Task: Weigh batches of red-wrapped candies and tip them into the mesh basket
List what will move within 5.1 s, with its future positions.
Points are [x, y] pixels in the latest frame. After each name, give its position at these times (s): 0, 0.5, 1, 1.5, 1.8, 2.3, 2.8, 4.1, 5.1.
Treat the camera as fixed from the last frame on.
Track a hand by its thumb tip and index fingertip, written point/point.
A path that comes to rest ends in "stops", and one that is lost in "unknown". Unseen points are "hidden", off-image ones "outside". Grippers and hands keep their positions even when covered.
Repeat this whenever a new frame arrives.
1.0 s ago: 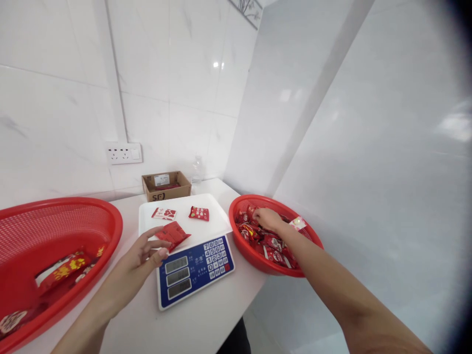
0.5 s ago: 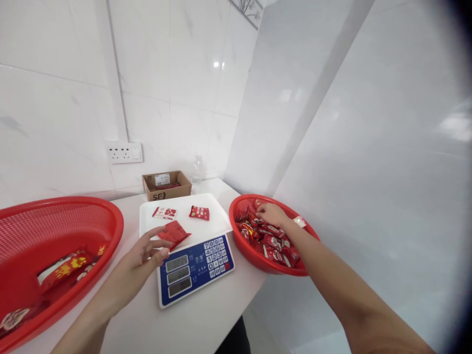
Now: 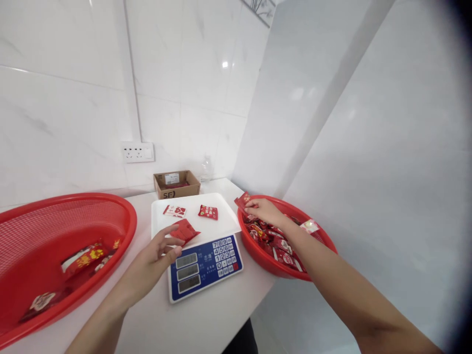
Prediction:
red and white candy packet: [175, 210] [175, 210] [175, 210] [175, 210] [170, 211] [187, 211] stops
red candy packet with round white motifs: [208, 211] [208, 211] [208, 211] [208, 211] [208, 211] [220, 218] hidden [214, 208] [214, 208]
flat red candy packet: [243, 202] [200, 200] [194, 204] stops
slim red candy bar: [249, 210] [206, 229] [206, 229] [206, 229] [206, 229] [206, 229] [208, 224] stops
left hand: [179, 244]/[177, 227] [174, 242]/[173, 225] [175, 242]/[172, 225] [173, 242]/[172, 224] [174, 243]/[174, 225] [177, 244]/[176, 226] [173, 243]/[172, 226] [180, 246]/[178, 228] outside
right hand: [246, 210]/[244, 213] [202, 209]/[197, 209] [201, 219]/[202, 212] [180, 230]/[179, 222] [171, 222]/[171, 213] [220, 232]/[211, 212] [196, 210]/[188, 203] [214, 298]/[209, 299] [215, 304]/[210, 301]

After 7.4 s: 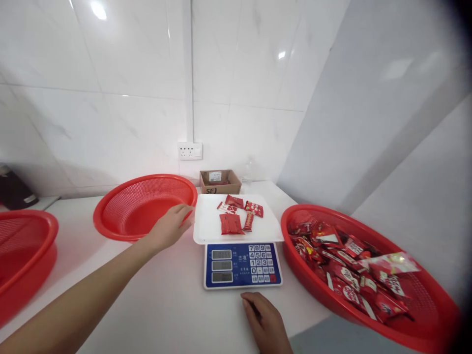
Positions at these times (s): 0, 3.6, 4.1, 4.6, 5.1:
red candy with white label: hidden hidden hidden [328, 211] [232, 212]
right hand: [246, 302]/[240, 298] [308, 277]/[297, 266] [331, 262]/[329, 247] [334, 222]/[332, 220] [240, 214]/[243, 213]

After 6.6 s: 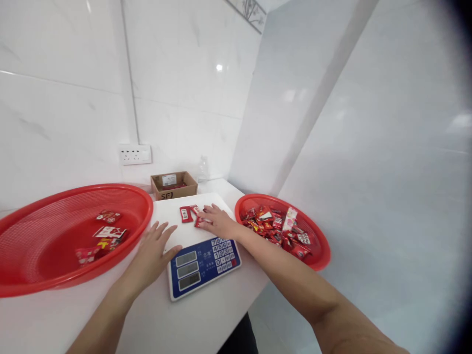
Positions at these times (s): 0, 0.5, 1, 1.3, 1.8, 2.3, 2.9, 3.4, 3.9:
red and orange candy: hidden hidden [261, 213] [245, 211] [213, 207] [208, 217] stops
right hand: [202, 224]/[199, 214] [266, 235]/[256, 223] [259, 220]/[259, 216] [267, 209]/[267, 213] [210, 211]/[215, 213] [213, 207]/[211, 197] [218, 292]/[213, 289] [221, 283]/[217, 286] [220, 289]/[215, 293]

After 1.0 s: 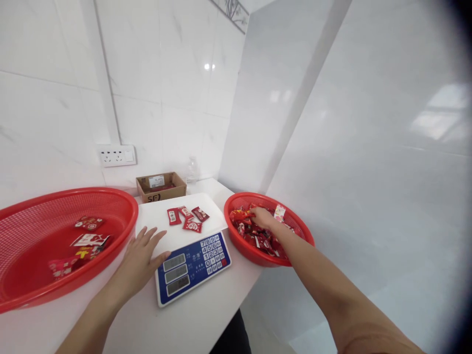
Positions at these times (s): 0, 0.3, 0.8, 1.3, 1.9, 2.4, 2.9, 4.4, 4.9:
red and orange candy: [249, 211] [234, 210] [201, 208] [196, 218] stops
left hand: [166, 250]/[164, 233] [167, 250]/[165, 234] [165, 251]/[164, 233] [164, 250]/[163, 232] [167, 250]/[165, 232] [168, 245]/[166, 231] [157, 244]/[155, 229] unknown
right hand: [247, 219]/[247, 215] [255, 207]/[255, 211] [197, 212]/[203, 214] [200, 208]/[199, 198] [207, 294]/[202, 292] [210, 285]/[205, 289] [209, 292]/[204, 296] [210, 295]/[205, 300] [211, 294]/[205, 300]

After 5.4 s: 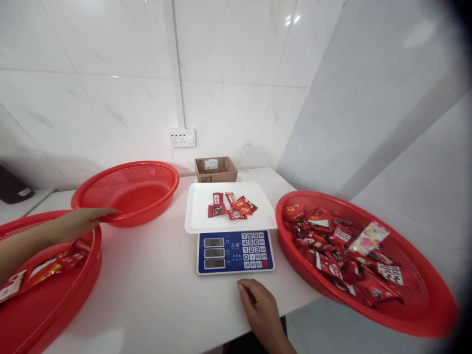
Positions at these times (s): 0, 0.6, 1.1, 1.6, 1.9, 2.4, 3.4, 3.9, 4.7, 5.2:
red candy with white label: [218, 199] [218, 199] [221, 194] [223, 197] [191, 201] [135, 207] stops
red and orange candy: [242, 207] [242, 207] [247, 207] [259, 209] [259, 209] [259, 209] [186, 190] [151, 215] stops
left hand: [107, 212]/[116, 211] [179, 211]/[181, 197] [244, 222]/[242, 197] [224, 197]/[223, 198] [179, 186]/[179, 189] [233, 211]/[232, 190] [187, 189]/[189, 188] unknown
right hand: [243, 287]/[236, 287] [241, 286]/[235, 287] [240, 285]/[236, 285] [240, 285]/[235, 286] [240, 285]/[236, 286] [240, 285]/[235, 286] [240, 285]/[235, 286] [246, 287]/[240, 289] [321, 246]/[315, 236] [299, 252]/[290, 231]

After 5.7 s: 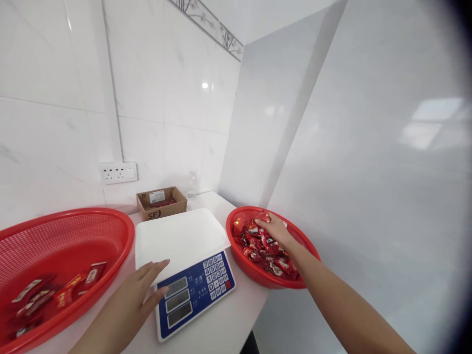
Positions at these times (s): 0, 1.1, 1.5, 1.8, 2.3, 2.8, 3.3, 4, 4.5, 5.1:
dark red candy with white print: hidden [148, 247] [148, 247] [148, 247] [170, 238] [173, 235] stops
red candy with gold and white pattern: hidden [163, 251] [162, 253] [176, 248] [176, 251] [176, 254] stops
pinkish red and white candy: [264, 219] [193, 224] [189, 227] stops
small dark red candy: hidden hidden hidden hidden hidden hidden hidden [243, 243] [243, 243] [207, 219]
left hand: [163, 286]/[167, 261] [153, 286]/[161, 259] [152, 285]/[159, 258] [151, 285]/[157, 259] [150, 283]/[152, 254] [150, 285]/[156, 257] [154, 282]/[157, 255] [154, 284]/[158, 258] [153, 287]/[158, 259] [152, 288]/[158, 261]
right hand: [256, 220]/[256, 218] [193, 223]/[191, 208] [166, 254]/[162, 238] [169, 259]/[167, 248] [167, 253]/[163, 246] [185, 260]/[180, 243] [258, 262]/[250, 245] [246, 249]/[241, 238] [248, 251]/[240, 244] [207, 226]/[203, 221]

